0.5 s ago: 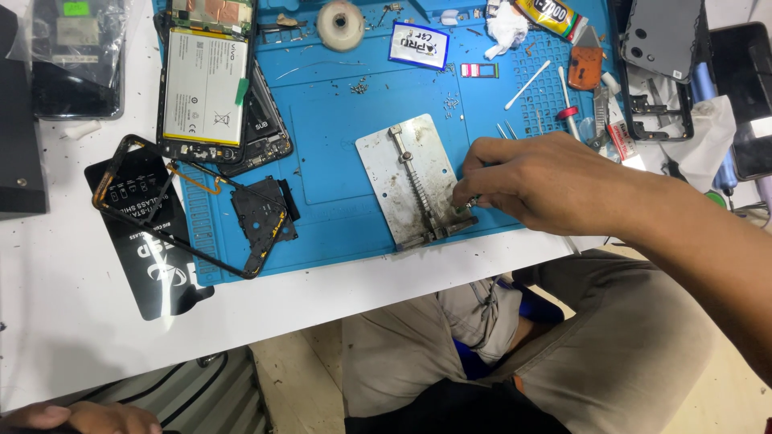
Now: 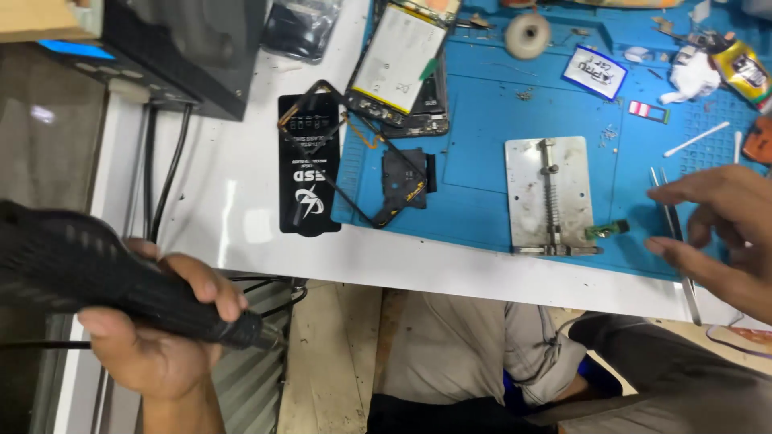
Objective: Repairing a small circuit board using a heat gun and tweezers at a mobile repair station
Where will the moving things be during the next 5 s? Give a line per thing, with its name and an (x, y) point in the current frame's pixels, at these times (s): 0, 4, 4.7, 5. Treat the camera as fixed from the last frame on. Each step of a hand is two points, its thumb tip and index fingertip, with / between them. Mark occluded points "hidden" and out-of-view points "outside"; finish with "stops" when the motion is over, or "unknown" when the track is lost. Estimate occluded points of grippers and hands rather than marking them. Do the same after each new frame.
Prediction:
small green circuit board: (607, 229) (598, 222) (623, 235) (637, 236)
left hand: (84, 322)/(156, 260) (585, 227)/(572, 222) (584, 231)/(596, 244) (639, 224)/(616, 239)

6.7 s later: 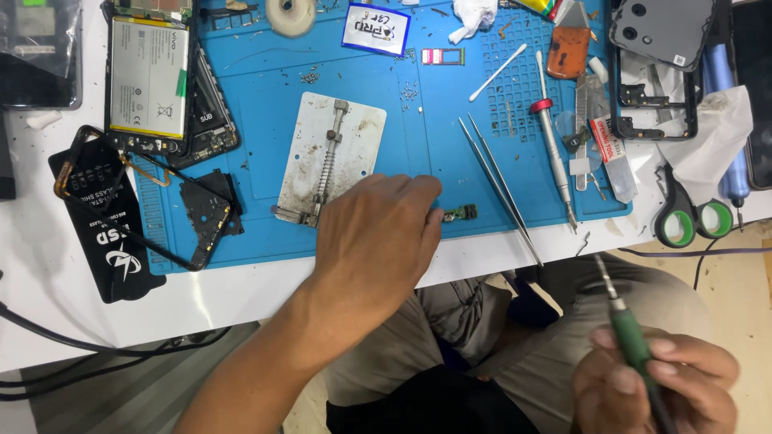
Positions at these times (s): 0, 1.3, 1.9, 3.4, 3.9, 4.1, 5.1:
soldering iron with green grip: (635, 347) (497, 323) (493, 321) (494, 316) (493, 317) (492, 315) (497, 310)
left hand: (433, 209)/(418, 220) (417, 218)/(405, 236) (408, 231)/(411, 235) (401, 226)/(412, 232) (401, 220)/(412, 231) (401, 220)/(412, 232) (413, 216)/(419, 232)
right hand: (640, 364)/(664, 367) (478, 304)/(490, 303) (476, 305)/(488, 304) (476, 298)/(489, 297) (475, 299)/(487, 299) (475, 297)/(487, 297) (481, 296)/(497, 296)

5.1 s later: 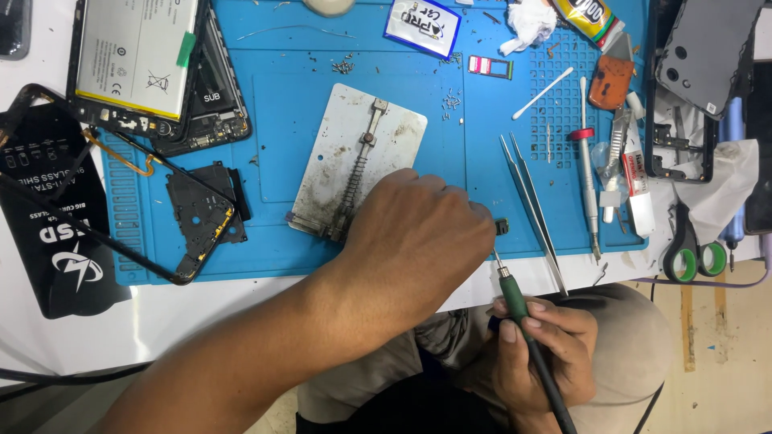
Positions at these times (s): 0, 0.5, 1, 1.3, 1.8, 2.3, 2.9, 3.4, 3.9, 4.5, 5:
soldering iron with green grip: (528, 339) (531, 337) (552, 347) (544, 341) (540, 337) (541, 337) (543, 339) (538, 337) (537, 336) (550, 342) (580, 354)
left hand: (448, 234)/(457, 253) (447, 231)/(453, 253) (434, 233)/(451, 250) (443, 231)/(452, 250) (453, 232)/(454, 252) (443, 237)/(454, 250) (435, 237)/(449, 252) (441, 238)/(449, 255) (451, 236)/(451, 253) (449, 234)/(450, 250) (453, 220)/(470, 233)
right hand: (512, 322)/(528, 323) (513, 321)/(531, 320) (538, 338)/(554, 338) (530, 332)/(544, 330) (526, 328)/(539, 327) (525, 327)/(540, 326) (527, 329)/(540, 330) (522, 324)/(537, 325) (519, 323)/(532, 321) (532, 330)/(548, 330) (568, 346)/(580, 347)

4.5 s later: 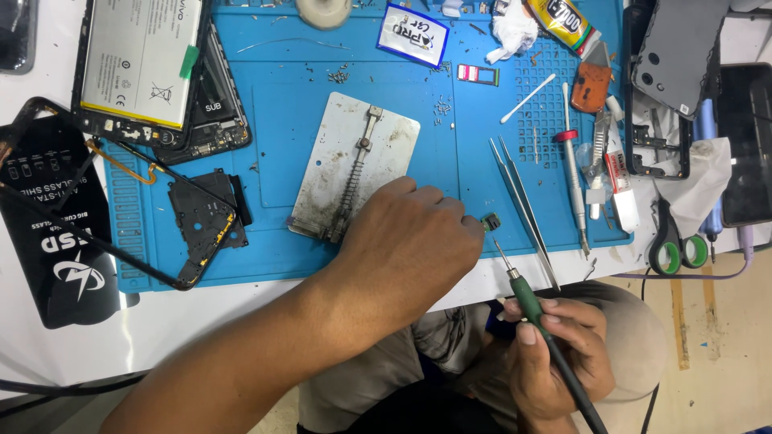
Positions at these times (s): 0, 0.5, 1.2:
soldering iron with green grip: (546, 336) (575, 347) (671, 374)
left hand: (445, 235)/(447, 250) (449, 220)/(465, 232) (464, 209)/(530, 194)
right hand: (529, 325)/(543, 325) (563, 339)/(576, 340) (665, 370)/(684, 375)

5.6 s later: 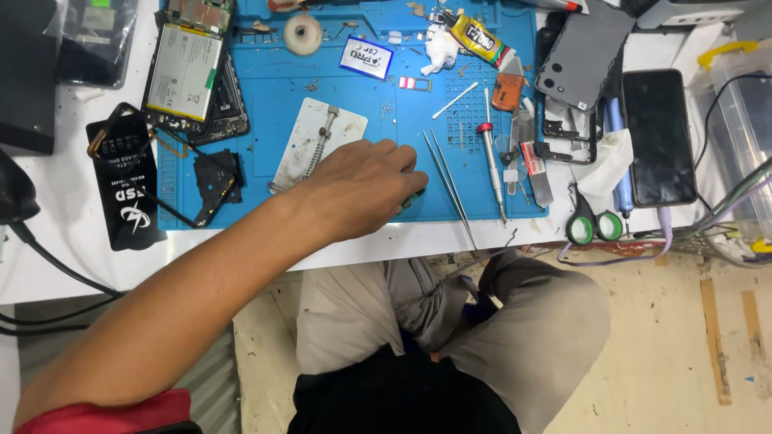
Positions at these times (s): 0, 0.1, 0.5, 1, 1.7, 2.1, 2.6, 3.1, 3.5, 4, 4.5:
small green circuit board: (410, 199) (407, 198) (409, 261) (421, 272) (430, 272) (432, 270) (445, 267) (447, 270) (445, 271) (451, 273) (458, 278)
left hand: (391, 201)/(416, 186) (388, 202)/(402, 191) (394, 259)/(383, 251) (395, 273)/(381, 293) (408, 265)/(396, 307) (416, 262)/(399, 304) (418, 267)/(404, 297) (421, 265)/(400, 293) (422, 265)/(387, 290) (422, 271)/(409, 293) (422, 268)/(428, 299)

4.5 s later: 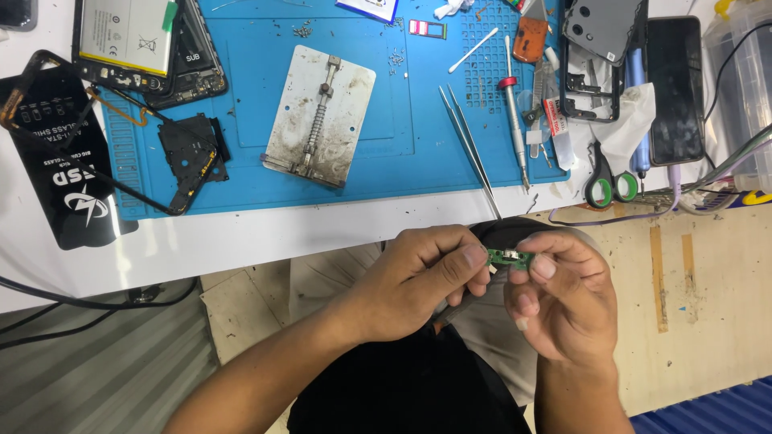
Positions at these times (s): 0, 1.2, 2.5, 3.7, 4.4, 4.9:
small green circuit board: (508, 258) (528, 273) (411, 251) (426, 195) (466, 210) (507, 234)
metal spring-clamp board holder: (320, 117) (320, 117) (320, 117) (357, 124) (349, 119) (349, 119)
left hand: (479, 252)/(481, 285) (495, 267)/(504, 297) (400, 224)/(402, 246) (366, 186)/(367, 178) (429, 221)/(430, 205) (463, 240)/(468, 221)
right hand: (540, 262)/(527, 248) (562, 276)/(548, 262) (433, 263)/(435, 254) (421, 221)/(446, 172) (463, 236)/(503, 198) (544, 241)/(551, 230)

